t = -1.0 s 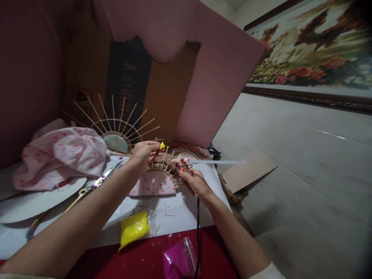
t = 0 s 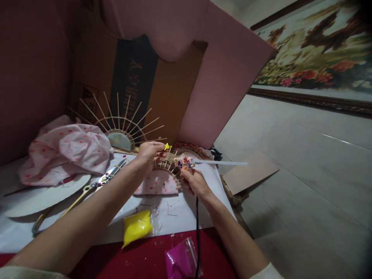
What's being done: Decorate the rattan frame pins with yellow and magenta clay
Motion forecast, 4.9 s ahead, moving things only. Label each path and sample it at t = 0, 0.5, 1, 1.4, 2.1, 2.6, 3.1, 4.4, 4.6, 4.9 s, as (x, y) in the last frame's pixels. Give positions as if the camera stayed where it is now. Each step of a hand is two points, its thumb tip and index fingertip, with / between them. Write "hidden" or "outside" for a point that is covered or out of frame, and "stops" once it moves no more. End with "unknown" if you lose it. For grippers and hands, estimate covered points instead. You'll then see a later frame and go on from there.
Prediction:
floral-patterned hot glue gun: (187, 164) (186, 164) (187, 163) (188, 164) (187, 164) (188, 163) (205, 159) (210, 163) stops
small yellow clay flower: (167, 146) (167, 150) (167, 152) (167, 152) (168, 153) (168, 152) (171, 154) (175, 159) stops
left hand: (168, 147)/(166, 146) (169, 149)/(166, 149) (169, 152)/(167, 151) (170, 152)/(166, 152) (169, 153)/(167, 152) (169, 153)/(167, 152) (169, 154)/(170, 154) (173, 157)/(173, 158) stops
right hand: (181, 169)/(182, 179) (181, 169)/(182, 179) (182, 169)/(182, 178) (182, 169)/(182, 177) (181, 169)/(182, 179) (182, 168)/(181, 174) (201, 164)/(195, 164) (205, 165)/(200, 168) stops

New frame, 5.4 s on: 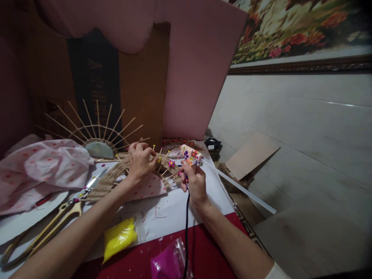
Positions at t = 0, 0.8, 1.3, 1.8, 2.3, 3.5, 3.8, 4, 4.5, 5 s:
floral-patterned hot glue gun: (191, 157) (190, 157) (191, 156) (192, 156) (193, 156) (192, 156) (192, 156) (192, 156) (193, 163) (202, 200)
left hand: (157, 156)/(155, 156) (157, 156)/(156, 154) (155, 155)/(151, 148) (157, 156)/(153, 148) (156, 156)/(153, 148) (155, 156)/(153, 151) (154, 156)/(153, 151) (153, 152)/(152, 151) (140, 156)/(141, 153) (135, 171)/(137, 167)
right hand: (184, 162)/(182, 168) (183, 161)/(181, 170) (183, 161)/(181, 170) (185, 161)/(184, 168) (185, 160)/(184, 169) (184, 161)/(183, 170) (184, 161)/(183, 169) (184, 161)/(184, 169) (190, 170)/(187, 173) (205, 204)/(203, 193)

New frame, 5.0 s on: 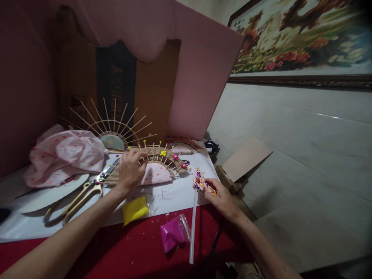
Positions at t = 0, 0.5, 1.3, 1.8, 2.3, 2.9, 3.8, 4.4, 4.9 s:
floral-patterned hot glue gun: (202, 184) (199, 183) (198, 177) stops
plastic bag of magenta clay: (174, 232) (174, 232) (174, 232) (173, 235) (170, 241) (174, 224) (173, 194) (167, 188) (167, 189)
left hand: (146, 159)/(148, 157) (145, 160)/(146, 157) (150, 162)/(151, 161) (159, 167)/(162, 165) (164, 173)/(167, 175) (147, 164)/(148, 166) (178, 200)/(178, 198) (176, 187)/(173, 191) (177, 189)/(173, 192)
right hand: (204, 188)/(202, 181) (199, 186)/(201, 180) (186, 214)/(191, 220) (184, 216)/(185, 220) (180, 224)/(178, 218) (184, 208)/(180, 206) (183, 183)/(182, 182) (180, 181)/(180, 189) (179, 183)/(180, 193)

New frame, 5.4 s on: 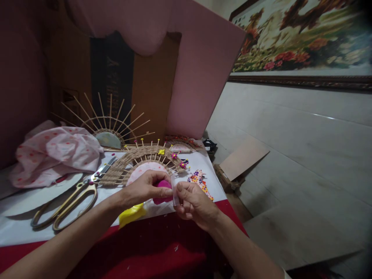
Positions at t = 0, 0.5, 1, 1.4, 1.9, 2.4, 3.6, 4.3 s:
plastic bag of magenta clay: (164, 191) (164, 190) (169, 177) (169, 177) (166, 178) (171, 183) (168, 186) (167, 185)
left hand: (176, 191)/(172, 193) (177, 192)/(172, 193) (179, 182)/(169, 192) (171, 187)/(166, 197) (174, 187)/(166, 201) (173, 174)/(174, 177) (174, 176)/(173, 180) (174, 175)/(171, 180)
right hand: (178, 184)/(178, 196) (175, 186)/(177, 197) (180, 187)/(177, 193) (184, 184)/(180, 188) (180, 187)/(170, 176) (181, 184)/(174, 180) (182, 185)/(181, 191) (192, 177)/(191, 180)

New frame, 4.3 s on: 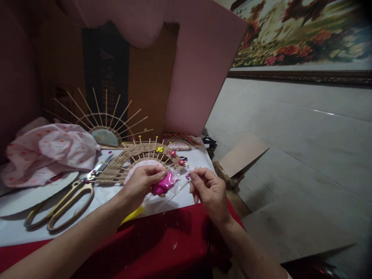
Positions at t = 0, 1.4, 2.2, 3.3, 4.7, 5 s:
plastic bag of magenta clay: (164, 183) (165, 181) (167, 189) (156, 171) (131, 152) (130, 152)
left hand: (172, 173)/(169, 178) (171, 173)/(168, 178) (176, 179)/(173, 181) (160, 162)/(158, 161) (128, 145)/(127, 146) (128, 145)/(127, 146)
right hand: (191, 175)/(189, 178) (181, 183)/(180, 183) (178, 186)/(179, 189) (180, 169)/(181, 170) (161, 148)/(158, 150) (159, 150)/(158, 150)

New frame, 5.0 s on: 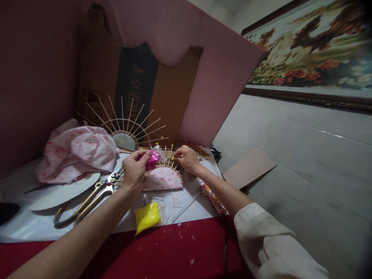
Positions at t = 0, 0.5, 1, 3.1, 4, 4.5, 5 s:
plastic bag of magenta clay: (153, 158) (154, 158) (154, 159) (182, 218) stops
left hand: (154, 151)/(151, 152) (155, 151)/(152, 152) (154, 152)/(151, 152) (177, 155)/(180, 145) (174, 154)/(173, 155) (174, 151)/(174, 154) (176, 153)/(174, 153)
right hand: (175, 157)/(174, 158) (175, 155)/(179, 145) (174, 158)/(178, 145) (186, 227)/(179, 214) stops

